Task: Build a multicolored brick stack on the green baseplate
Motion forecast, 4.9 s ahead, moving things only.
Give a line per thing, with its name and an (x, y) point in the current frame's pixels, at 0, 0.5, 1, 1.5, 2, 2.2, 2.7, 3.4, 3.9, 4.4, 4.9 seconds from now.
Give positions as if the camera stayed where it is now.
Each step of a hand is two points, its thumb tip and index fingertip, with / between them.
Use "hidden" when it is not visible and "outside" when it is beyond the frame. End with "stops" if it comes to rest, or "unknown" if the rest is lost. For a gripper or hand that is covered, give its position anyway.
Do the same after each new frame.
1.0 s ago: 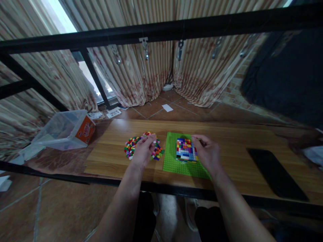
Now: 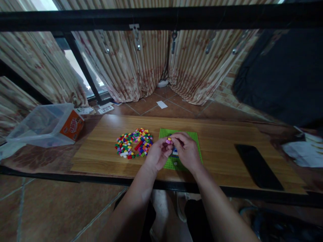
small white brick: (175, 163) (175, 163) (175, 163) (175, 163) hidden hidden hidden hidden hidden (177, 143) (177, 142)
left hand: (169, 139)/(168, 141) (174, 141)/(173, 141) (177, 142)/(175, 139) (172, 154)/(171, 157) (177, 163)/(174, 161) (176, 162)/(174, 162) (175, 161)/(175, 162) (175, 161)/(175, 162) (182, 153)/(180, 157) (178, 143)/(174, 150) (179, 141)/(177, 152)
right hand: (173, 139)/(169, 140) (175, 140)/(170, 141) (175, 141)/(174, 139) (194, 135)/(192, 133) (187, 136)/(183, 136) (185, 136)/(182, 135) (185, 136)/(181, 135) (184, 137)/(181, 135) (189, 133)/(187, 131) (178, 144)/(173, 142) (179, 145)/(175, 144)

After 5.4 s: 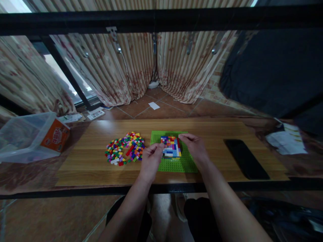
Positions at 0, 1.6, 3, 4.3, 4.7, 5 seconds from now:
small pink brick: hidden hidden (158, 151) (151, 152) (152, 153) (153, 155)
small pink brick: hidden hidden (160, 154) (153, 154) (153, 155) hidden
right hand: (179, 136)/(178, 136) (175, 137)/(175, 137) (162, 148)/(159, 149) (180, 137)/(176, 132) stops

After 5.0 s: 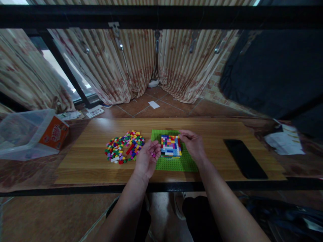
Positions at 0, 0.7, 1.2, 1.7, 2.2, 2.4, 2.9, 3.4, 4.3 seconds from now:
small pink brick: (153, 154) (154, 154) (154, 149) (155, 148) (177, 141) (176, 141) hidden hidden hidden
left hand: (151, 140)/(157, 142) (152, 140)/(158, 141) (144, 136)/(158, 136) (145, 135)/(157, 135) (151, 140)/(157, 143) (158, 143)/(160, 145) (160, 144)/(160, 147) stops
right hand: (179, 135)/(178, 132) (182, 133)/(181, 130) (158, 150)/(155, 150) (159, 149)/(157, 152) (179, 139)/(176, 140) (178, 138)/(175, 140) (175, 138)/(173, 140) stops

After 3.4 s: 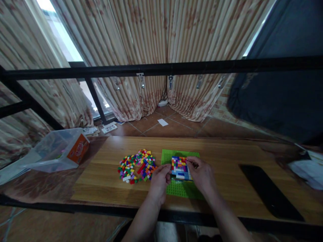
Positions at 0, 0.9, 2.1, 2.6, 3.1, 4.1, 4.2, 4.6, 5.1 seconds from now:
small pink brick: hidden hidden hidden (170, 168) (170, 168) (188, 158) (188, 158) (189, 159) hidden
left hand: (172, 165)/(171, 166) (174, 165)/(172, 166) (174, 167)/(172, 166) (158, 155)/(170, 156) (159, 156)/(173, 154) (177, 165)/(174, 165) stops
right hand: (187, 160)/(185, 160) (189, 161)/(183, 160) (189, 161)/(183, 160) (186, 161)/(181, 159) (172, 169)/(169, 169) (189, 159)/(186, 160) (189, 159)/(186, 159) (190, 158)/(189, 158) (189, 158)/(190, 156)

